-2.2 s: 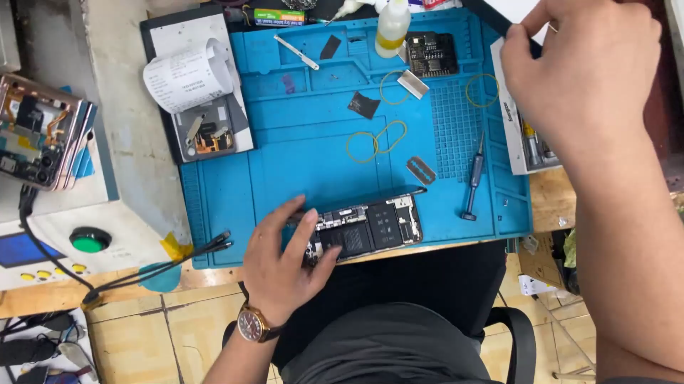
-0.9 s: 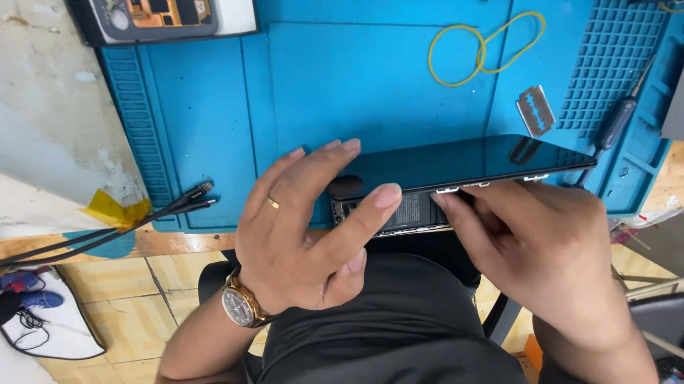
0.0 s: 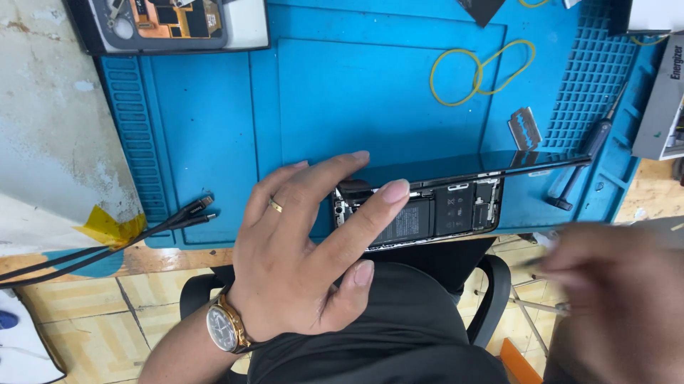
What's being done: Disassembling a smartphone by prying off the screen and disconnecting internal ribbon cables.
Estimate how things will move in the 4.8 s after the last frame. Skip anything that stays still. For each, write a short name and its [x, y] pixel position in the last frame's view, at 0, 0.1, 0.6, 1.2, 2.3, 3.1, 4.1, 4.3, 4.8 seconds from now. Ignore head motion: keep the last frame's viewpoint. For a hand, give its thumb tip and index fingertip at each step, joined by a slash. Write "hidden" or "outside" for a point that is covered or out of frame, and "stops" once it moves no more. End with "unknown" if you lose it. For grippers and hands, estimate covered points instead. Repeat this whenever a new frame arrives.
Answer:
black smartphone screen assembly: [462, 171] [463, 177] [438, 162] [438, 156] [424, 158] [425, 162] [442, 175] [446, 172] [444, 144]
left hand: [363, 262]/[397, 188] [368, 264]/[397, 190] [333, 267]/[389, 183] [330, 239]/[391, 178] [325, 230]/[386, 181] [327, 233]/[387, 190] [333, 239]/[378, 195] [346, 248]/[381, 193] [333, 250]/[386, 182]

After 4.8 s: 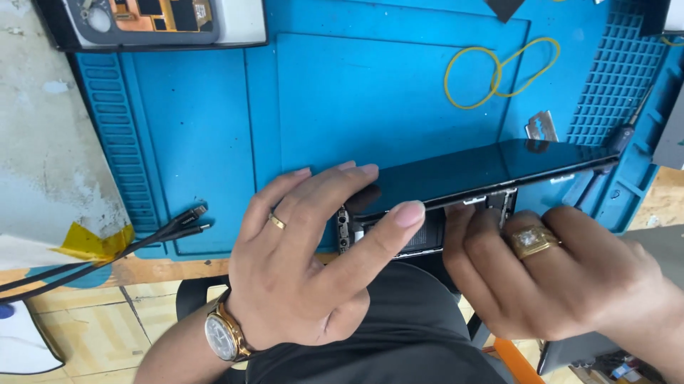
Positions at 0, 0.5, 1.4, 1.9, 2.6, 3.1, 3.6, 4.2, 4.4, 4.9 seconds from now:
black smartphone screen assembly: [481, 177] [469, 174] [463, 167] [460, 168] outside outside outside [464, 368] [476, 382] outside
left hand: [356, 290]/[412, 213] [377, 226]/[414, 203] [371, 191]/[388, 169] [398, 186]/[392, 169] outside outside/[469, 370] outside/[466, 339] [455, 379]/[440, 337] outside/[453, 368] outside
right hand: [441, 246]/[457, 226] [407, 236]/[414, 226] [397, 233]/[426, 248] [447, 273]/[452, 258] outside outside/[578, 377] outside/[513, 336] outside/[502, 368] outside/[514, 373] outside/[470, 372]

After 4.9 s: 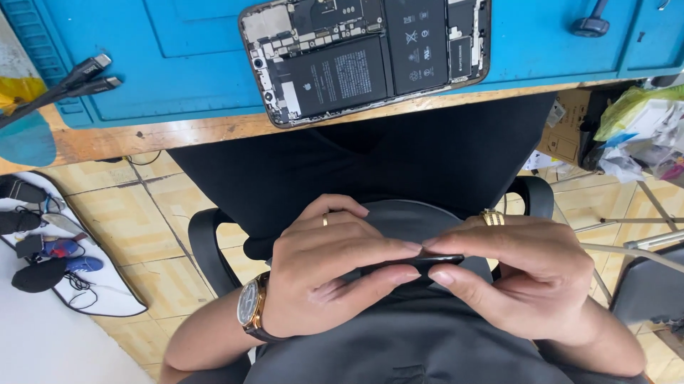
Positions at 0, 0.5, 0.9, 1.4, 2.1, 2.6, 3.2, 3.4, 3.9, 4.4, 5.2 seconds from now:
black smartphone screen assembly: [419, 261] [422, 249] [419, 237] [405, 237] [389, 234] [399, 211] [405, 210] [404, 213] [386, 200] [394, 206] [408, 202]
left hand: [413, 273]/[413, 251] [412, 275]/[386, 208] [398, 252]/[388, 239] [391, 218]/[371, 222] [315, 221]/[308, 207] [347, 216]/[342, 195] [348, 227]/[353, 209] [344, 229]/[350, 212] [349, 221]/[358, 192] [334, 234]/[368, 197] [359, 230]/[373, 212]
right hand: [433, 273]/[435, 243] [455, 240]/[450, 223] [467, 221]/[464, 207] [453, 211]/[444, 190] [445, 261]/[455, 239] [465, 217]/[474, 209] [461, 201]/[468, 190] [461, 207]/[469, 195] [393, 209]/[409, 193] [415, 210]/[407, 204] [408, 238]/[412, 210]

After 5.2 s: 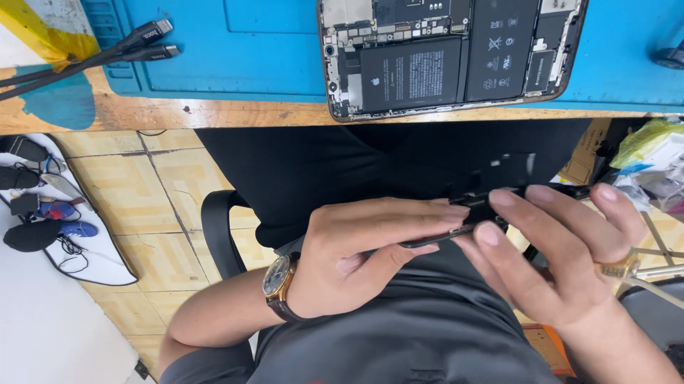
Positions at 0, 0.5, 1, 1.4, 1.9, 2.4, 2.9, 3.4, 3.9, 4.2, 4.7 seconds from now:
black smartphone screen assembly: [479, 215] [437, 245] [442, 232] [458, 218] [474, 236] [489, 234] [492, 228] [520, 233] [513, 223] [502, 234] [501, 243]
left hand: [430, 239]/[452, 224] [435, 249]/[446, 239] [452, 232]/[459, 224] [437, 217]/[446, 206] [454, 243]/[461, 227] [429, 230]/[438, 222] [450, 229]/[461, 216] [445, 225]/[463, 221] [442, 245]/[452, 243] [466, 297]/[482, 285] [465, 309]/[487, 302]
right hand: [461, 250]/[478, 224] [457, 269]/[453, 243] [461, 252]/[464, 237] [473, 242]/[474, 219] [505, 243]/[501, 237] [563, 257]/[554, 236] [561, 242]/[554, 236] [595, 254]/[582, 241] outside/[676, 179] outside/[564, 198] [616, 278]/[568, 224]

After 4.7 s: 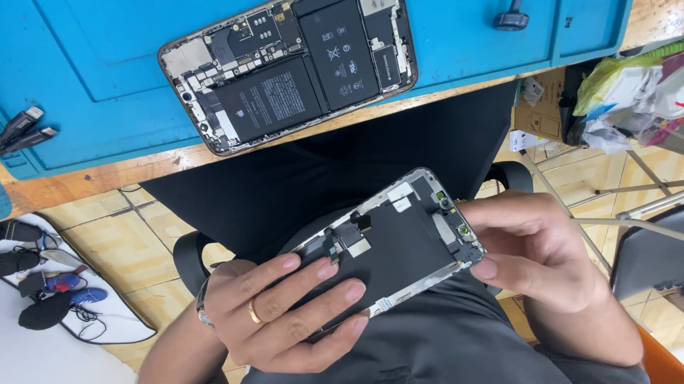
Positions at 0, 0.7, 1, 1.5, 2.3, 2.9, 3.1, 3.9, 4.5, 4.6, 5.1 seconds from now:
black smartphone screen assembly: [376, 254] [376, 251] [375, 253] [373, 254] [372, 259] [372, 270] [376, 276] [376, 278] [379, 281] [379, 281] [383, 293]
left hand: [353, 325]/[367, 316] [349, 321]/[363, 316] [350, 323]/[363, 315] [348, 324]/[359, 317] [341, 325]/[353, 326] [343, 337]/[358, 331] [346, 342]/[360, 333] [347, 340]/[359, 334] [346, 348]/[368, 334] [346, 349]/[367, 333] [357, 355]/[374, 341]
right hand: [480, 265]/[436, 221] [488, 264]/[436, 222] [486, 262]/[437, 225] [482, 261]/[434, 228] [483, 266]/[438, 231] [472, 249]/[449, 255] [465, 243]/[449, 248] [468, 253]/[442, 250] [460, 236]/[445, 251] [458, 234]/[445, 249] [452, 220]/[436, 227]

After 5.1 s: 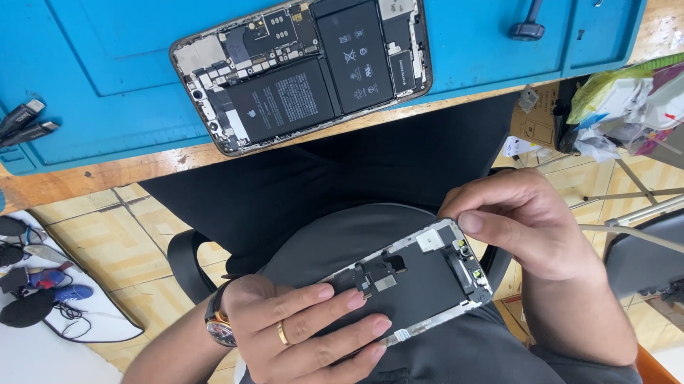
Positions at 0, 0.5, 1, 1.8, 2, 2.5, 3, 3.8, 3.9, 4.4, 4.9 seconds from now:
black smartphone screen assembly: [393, 292] [395, 300] [396, 301] [398, 300] [397, 303] [401, 324] [371, 215] [373, 215] [376, 219] [376, 219] [373, 194]
left hand: [367, 355]/[384, 341] [370, 353]/[382, 347] [370, 361]/[382, 351] [367, 359]/[381, 350] [370, 358]/[382, 352] [369, 375]/[376, 355] [311, 231]/[311, 212] [319, 224]/[322, 211] [320, 226]/[322, 212] [319, 223]/[322, 209] [309, 219]/[309, 199]
right hand: [463, 220]/[446, 227] [470, 236]/[449, 249] [476, 238]/[458, 251] [481, 239]/[462, 251] [476, 240]/[456, 249] [480, 250]/[451, 252] [461, 224]/[447, 222] [462, 224]/[455, 218] [464, 228]/[456, 223] [470, 231]/[462, 218] [464, 199]/[464, 173]

